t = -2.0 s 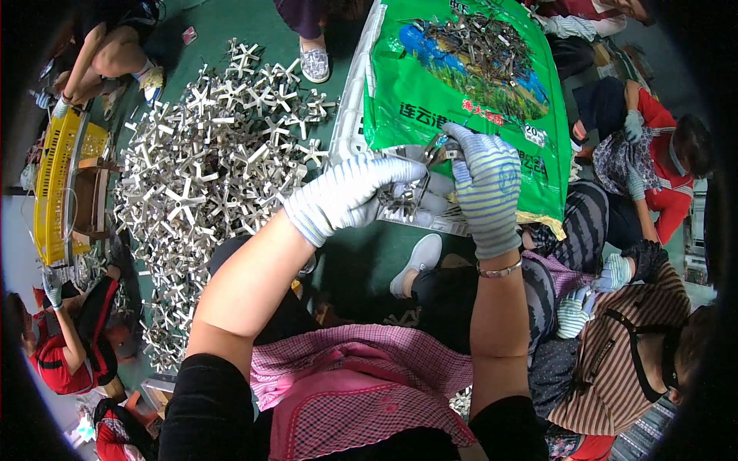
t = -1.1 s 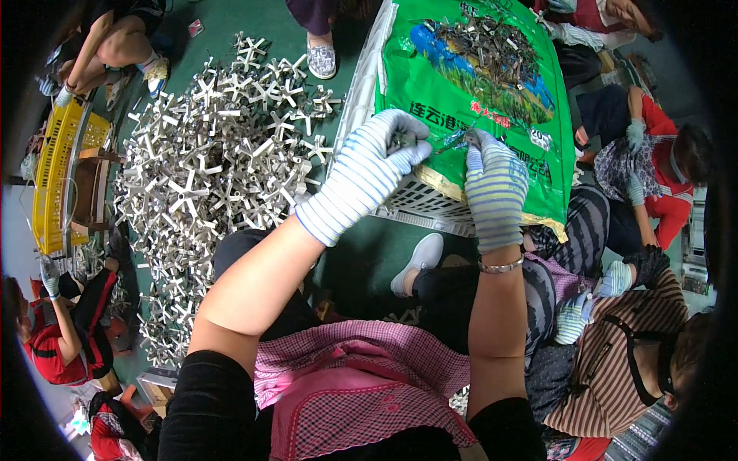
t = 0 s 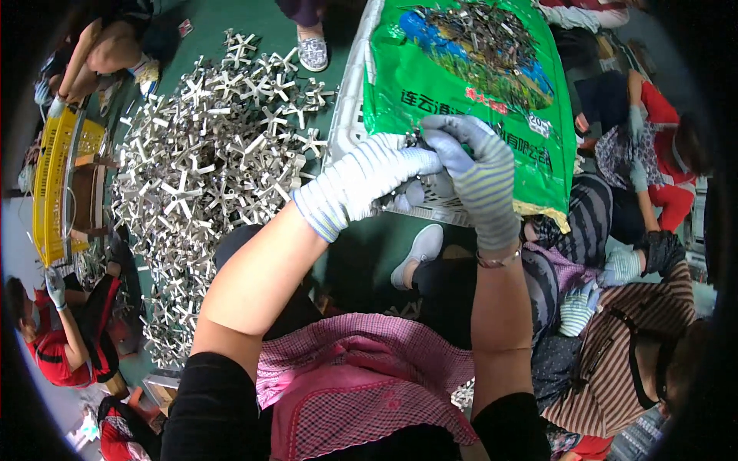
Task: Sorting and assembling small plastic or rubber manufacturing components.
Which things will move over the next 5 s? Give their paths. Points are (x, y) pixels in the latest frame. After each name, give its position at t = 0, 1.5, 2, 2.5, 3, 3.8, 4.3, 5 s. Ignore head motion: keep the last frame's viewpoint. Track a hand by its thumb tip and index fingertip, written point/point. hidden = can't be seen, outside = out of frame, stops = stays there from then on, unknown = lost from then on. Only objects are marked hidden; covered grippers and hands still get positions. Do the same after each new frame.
bunch of metal clip strips: (412, 153) (392, 117) (407, 126) (422, 132) (426, 139) (408, 116) (396, 111) (400, 108)
left hand: (443, 154)/(440, 173) (410, 112)/(416, 120) (424, 133)/(423, 148) (436, 137)/(436, 149) (441, 147)/(444, 152) (424, 125)/(427, 136) (415, 120)/(422, 126) (417, 118)/(423, 120)
right hand: (435, 142)/(437, 115) (494, 148)/(501, 149) (466, 140)/(466, 136) (453, 132)/(453, 125) (454, 122)/(458, 115) (559, 116)/(555, 103) (566, 114)/(564, 104) (489, 149)/(489, 140)

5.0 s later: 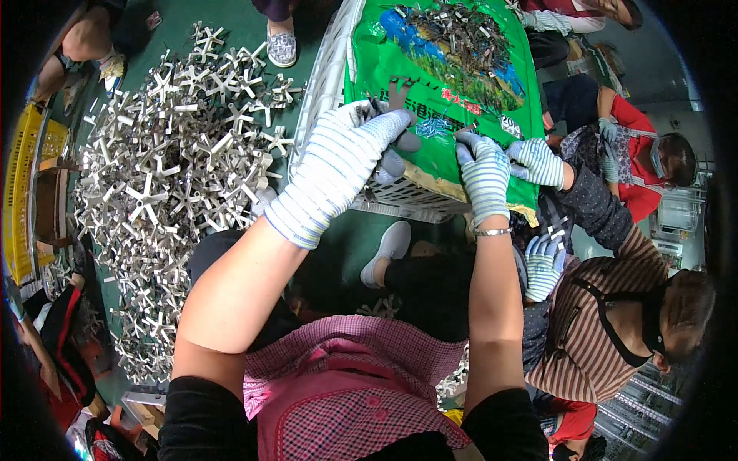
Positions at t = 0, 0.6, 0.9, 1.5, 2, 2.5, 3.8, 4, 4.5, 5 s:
bunch of metal clip strips: (386, 107) (393, 111) (393, 110) (393, 112) (394, 110) (395, 113) (392, 110) (396, 116) (405, 136) (401, 140)
left hand: (404, 118)/(407, 119) (410, 122)/(411, 130) (411, 122)/(413, 133) (411, 123)/(414, 129) (410, 122)/(414, 127) (413, 125)/(416, 129) (409, 120)/(412, 127) (412, 125)/(413, 132) (426, 144)/(424, 153) (421, 146)/(419, 160)
right hand: (460, 146)/(461, 137) (463, 145)/(467, 137) (467, 152)/(470, 149) (487, 150)/(491, 140) (471, 146)/(470, 136) (463, 140)/(466, 134) (474, 136)/(478, 135) (501, 135)/(502, 134) (431, 146)/(449, 129) (429, 138)/(447, 120)

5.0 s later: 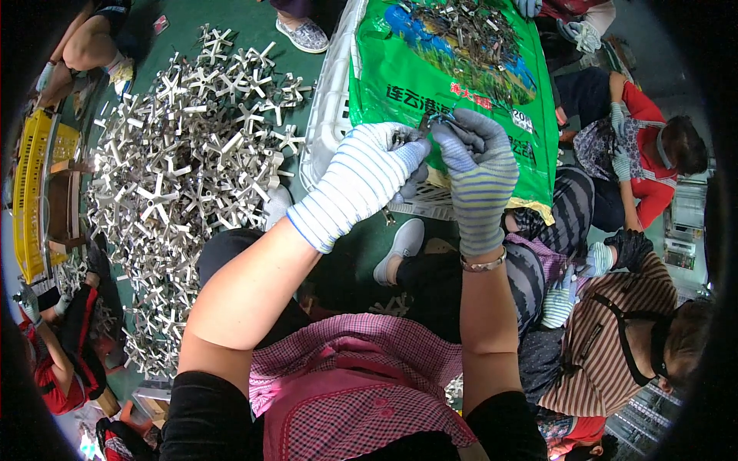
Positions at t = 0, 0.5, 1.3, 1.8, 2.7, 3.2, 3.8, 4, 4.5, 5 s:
bunch of metal clip strips: (408, 136) (411, 141) (403, 124) (393, 111) (391, 111) (393, 110) (396, 107) (393, 103) (392, 107) (392, 116)
left hand: (429, 142)/(427, 157) (434, 151)/(429, 169) (419, 133)/(427, 143) (413, 118)/(421, 127) (413, 122)/(418, 127) (412, 122)/(417, 127) (416, 118)/(423, 125) (412, 114)/(421, 122) (412, 119)/(418, 127) (413, 124)/(415, 131)
right hand: (438, 133)/(456, 115) (437, 129)/(447, 117) (543, 110)/(542, 100) (532, 116)/(530, 108) (495, 135)/(504, 127) (501, 152)/(507, 143) (504, 108)/(513, 113) (492, 113)/(511, 116) (508, 116)/(510, 121) (553, 108)/(553, 111)

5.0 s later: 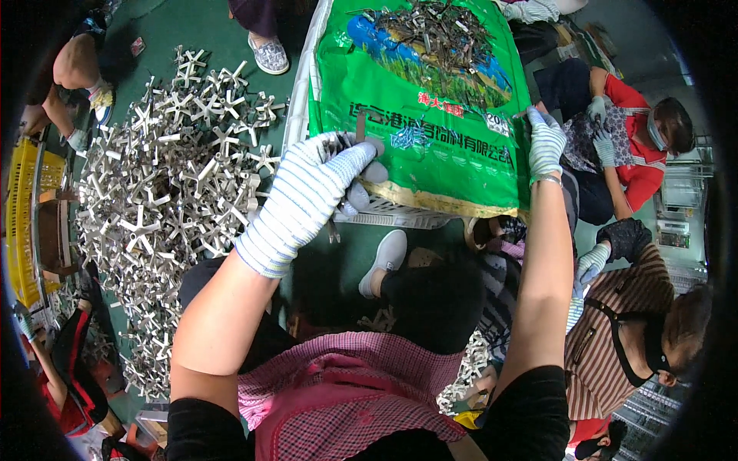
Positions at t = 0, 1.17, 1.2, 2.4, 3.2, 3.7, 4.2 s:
bunch of metal clip strips: (349, 141) (349, 141) (346, 141) (349, 131) (358, 140) (368, 146) (369, 149)
left hand: (370, 149)/(376, 154) (367, 147)/(375, 154) (365, 148)/(373, 155) (366, 141)/(378, 145) (378, 151)/(385, 156) (388, 156)/(391, 161) (390, 157)/(392, 167)
right hand: (530, 108)/(530, 110) (498, 125)/(499, 118) (485, 125)/(486, 117) (445, 108)/(468, 107) (501, 121)/(496, 126) (512, 145)/(512, 140) (511, 161)/(510, 155)

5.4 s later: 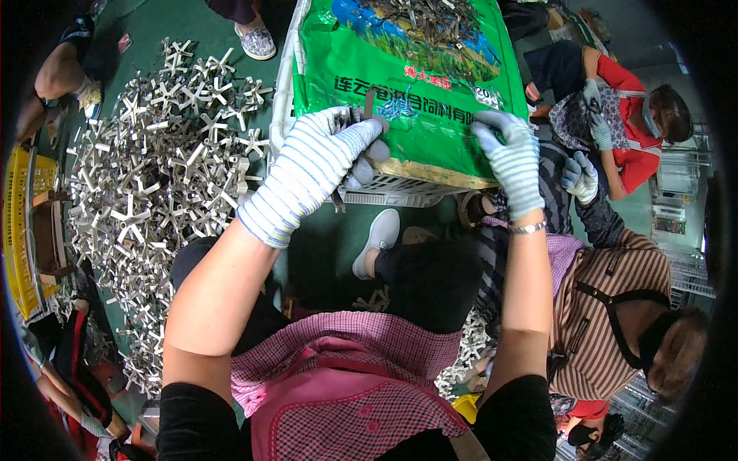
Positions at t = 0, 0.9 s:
dark bent metal strip: (475, 129) (362, 103)
right hand: (479, 129)/(482, 119) (431, 110)/(444, 87)

